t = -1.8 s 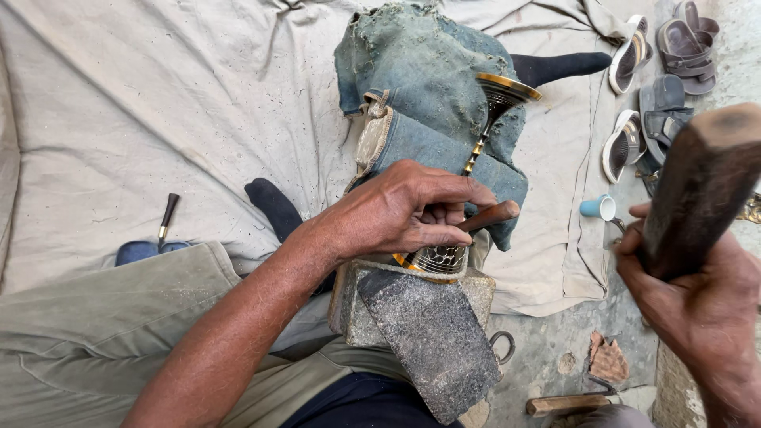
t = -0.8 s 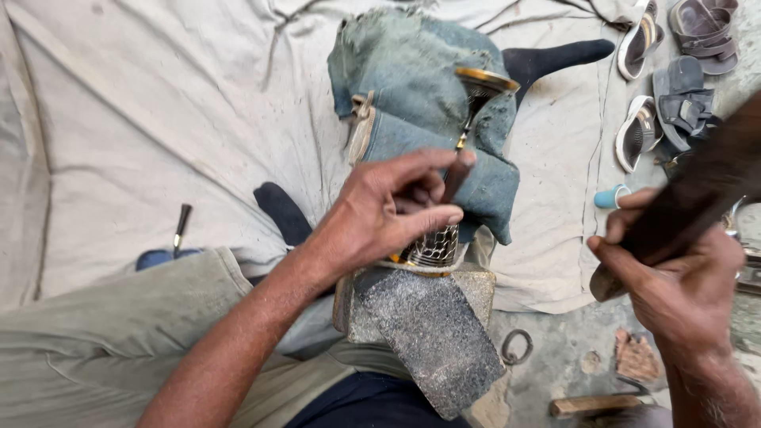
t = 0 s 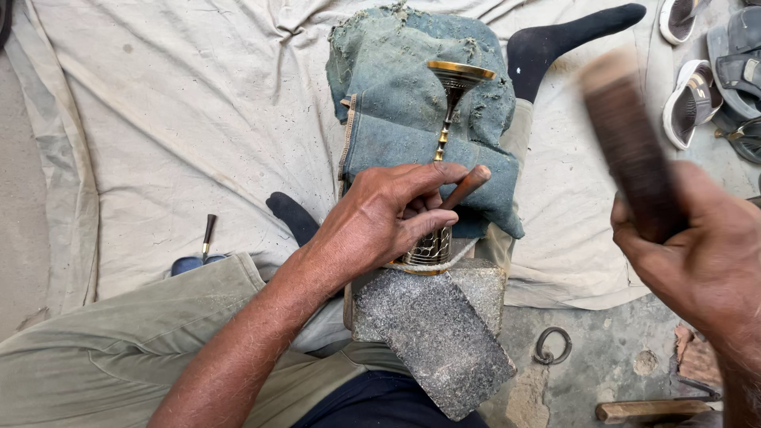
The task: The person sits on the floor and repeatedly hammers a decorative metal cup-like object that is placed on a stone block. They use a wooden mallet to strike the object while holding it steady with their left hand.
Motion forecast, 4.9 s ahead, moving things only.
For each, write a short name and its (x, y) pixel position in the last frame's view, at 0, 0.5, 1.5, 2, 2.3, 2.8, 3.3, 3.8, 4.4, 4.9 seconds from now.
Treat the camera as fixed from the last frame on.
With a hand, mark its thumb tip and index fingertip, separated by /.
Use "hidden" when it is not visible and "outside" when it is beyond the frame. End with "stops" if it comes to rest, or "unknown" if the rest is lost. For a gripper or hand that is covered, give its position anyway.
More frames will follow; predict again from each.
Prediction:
dark wooden mallet: (630, 149) (581, 175) (620, 147) (680, 134) (593, 160) (573, 178) (653, 119) (573, 170) (633, 149) (646, 158)
right hand: (615, 222)/(620, 182) (612, 224)/(611, 188) (609, 218)/(613, 183) (605, 206)/(619, 173) (617, 212)/(617, 177) (612, 211)/(617, 174) (618, 206)/(626, 161) (616, 212)/(610, 174) (623, 215)/(631, 178) (615, 206)/(624, 174)

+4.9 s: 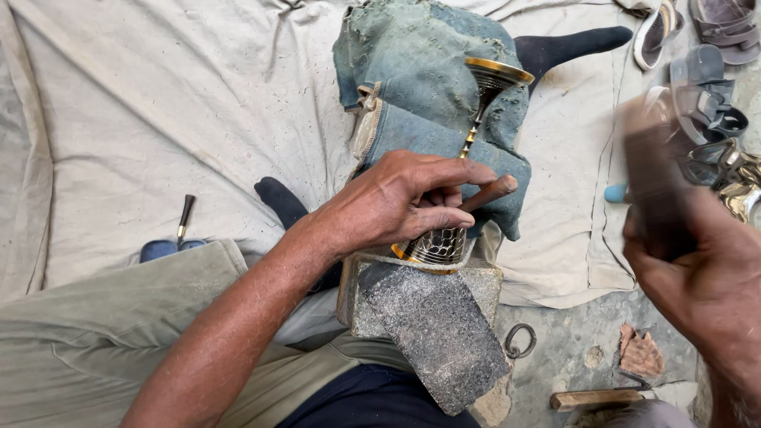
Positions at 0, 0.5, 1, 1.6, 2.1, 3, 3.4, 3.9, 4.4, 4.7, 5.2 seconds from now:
dark wooden mallet: (654, 181) (621, 192) (596, 197) (711, 146) (705, 218) (626, 207) (677, 219) (616, 228) (584, 242) (605, 232) (565, 244)
small brown chisel: (486, 195) (486, 195) (483, 195) (481, 192) (475, 183) (503, 212) (501, 222) (504, 231) stops
left hand: (470, 228)/(496, 176) (469, 233)/(496, 177) (468, 229)/(497, 178) (468, 229)/(501, 176) (474, 217)/(494, 159) (488, 242)/(506, 192) (486, 252)/(515, 202) (485, 254)/(506, 212) stops
right hand: (621, 222)/(632, 193) (626, 228)/(634, 201) (627, 221)/(638, 200) (625, 212)/(643, 198) (589, 250)/(619, 226) (598, 268)/(628, 208) (591, 273)/(610, 229) (588, 287)/(609, 232) (581, 293)/(600, 255) (582, 287)/(596, 256) (581, 295)/(590, 248)

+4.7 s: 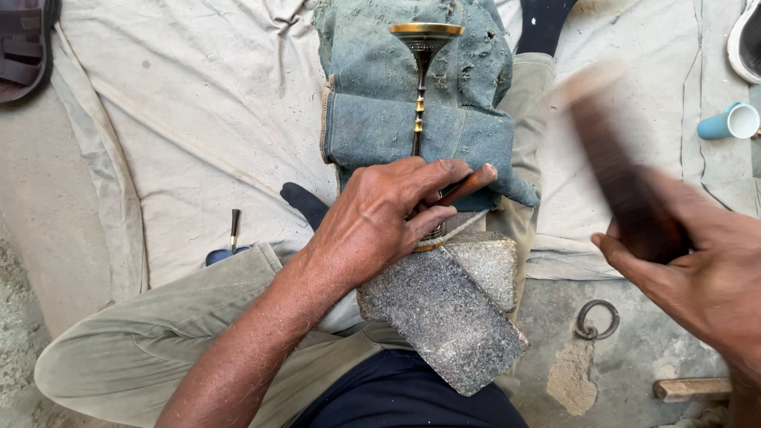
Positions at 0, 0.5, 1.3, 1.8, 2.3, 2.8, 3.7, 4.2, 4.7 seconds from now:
dark wooden mallet: (621, 169) (578, 193) (684, 134) (719, 134) (666, 118) (606, 139) (589, 167) (577, 168) (628, 169)
small brown chisel: (467, 185) (464, 186) (460, 181) (453, 170) (460, 175) (458, 174) (455, 182) (456, 176) (440, 162)
left hand: (453, 218)/(461, 170) (451, 217)/(462, 168) (448, 212)/(457, 161) (450, 209)/(457, 158) (447, 209)/(454, 153) (449, 210)/(455, 154) (445, 211)/(451, 158) (443, 212)/(448, 162) (438, 202)/(441, 145)
right hand: (599, 240)/(615, 200) (605, 249)/(611, 192) (605, 219)/(629, 197) (616, 217)/(641, 181) (606, 210)/(631, 179) (609, 212)/(624, 163) (611, 211)/(626, 170) (602, 222)/(611, 170) (599, 225)/(617, 167)

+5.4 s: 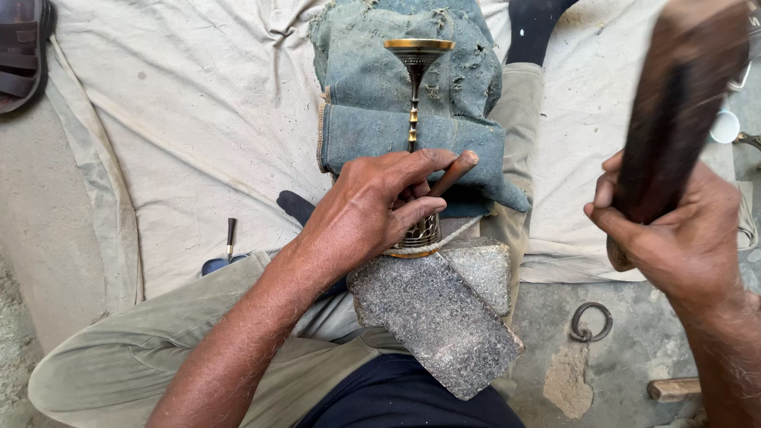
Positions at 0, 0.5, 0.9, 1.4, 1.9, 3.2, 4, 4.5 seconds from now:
dark wooden mallet: (668, 125) (616, 130) (636, 113) (562, 157) (622, 115) (559, 149) (616, 123) (680, 107)
right hand: (596, 209)/(600, 175) (582, 212)/(583, 172) (583, 208)/(579, 167) (592, 202)/(587, 170) (592, 203)/(595, 176) (602, 193)/(597, 176) (603, 194)/(607, 162) (591, 194)/(600, 154)

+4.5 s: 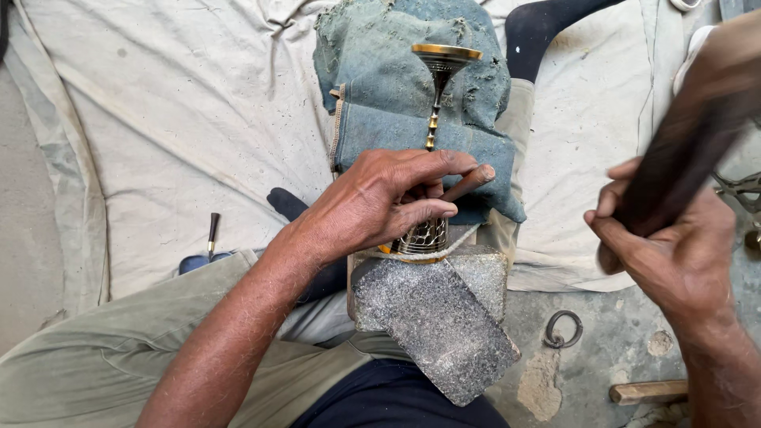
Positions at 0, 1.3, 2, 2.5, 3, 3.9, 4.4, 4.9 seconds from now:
dark wooden mallet: (684, 140) (616, 138) (600, 133) (659, 135) (654, 129) (555, 160) (614, 125) (581, 161)
small brown chisel: (466, 184) (476, 171) (477, 167) (477, 166) (472, 167) (471, 167) (472, 163) (472, 173)
left hand: (451, 216)/(473, 164) (464, 206)/(479, 158) (467, 204)/(483, 149) (468, 202)/(482, 147) (463, 204)/(474, 156) (460, 204)/(471, 158) (459, 202)/(470, 151) (460, 209)/(470, 158)
right hand: (597, 214)/(608, 177) (591, 218)/(593, 188) (578, 205)/(583, 172) (597, 201)/(607, 167) (592, 199)/(596, 165) (590, 204)/(583, 177) (587, 194)/(590, 161) (601, 202)/(606, 167)

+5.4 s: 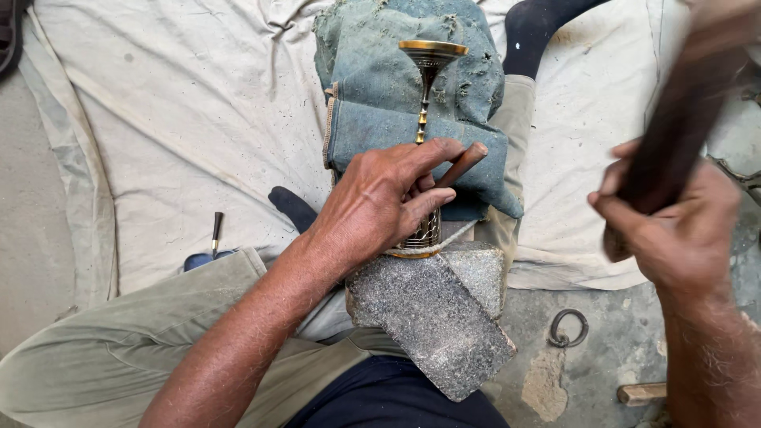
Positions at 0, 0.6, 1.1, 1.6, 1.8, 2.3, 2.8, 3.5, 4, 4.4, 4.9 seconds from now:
dark wooden mallet: (678, 125) (647, 116) (611, 126) (586, 147) (570, 174) hidden hidden hidden (582, 256) (683, 227) (578, 98)
small brown chisel: (460, 166) (465, 155) (469, 155) (474, 158) (475, 168) (379, 238) (444, 270) (364, 202) (423, 200) (402, 190) (417, 194)
left hand: (450, 204)/(459, 151) (459, 186)/(452, 155) (463, 187)/(465, 150) (462, 192)/(472, 148) (467, 195)/(475, 159) (381, 259)/(388, 228) (408, 289)/(425, 255) (375, 224)/(365, 189) (421, 233)/(424, 181) (419, 222)/(407, 166) (425, 225)/(416, 170)
right hand: (595, 190)/(609, 161) (596, 198)/(613, 169) (578, 201)/(586, 167) (583, 204)/(585, 178) (588, 220)/(591, 197) (526, 267)/(527, 256) (429, 59)/(440, 39) (513, 288)/(510, 254) (561, 300)/(611, 257) (583, 270)/(598, 241) (622, 175)/(620, 150)

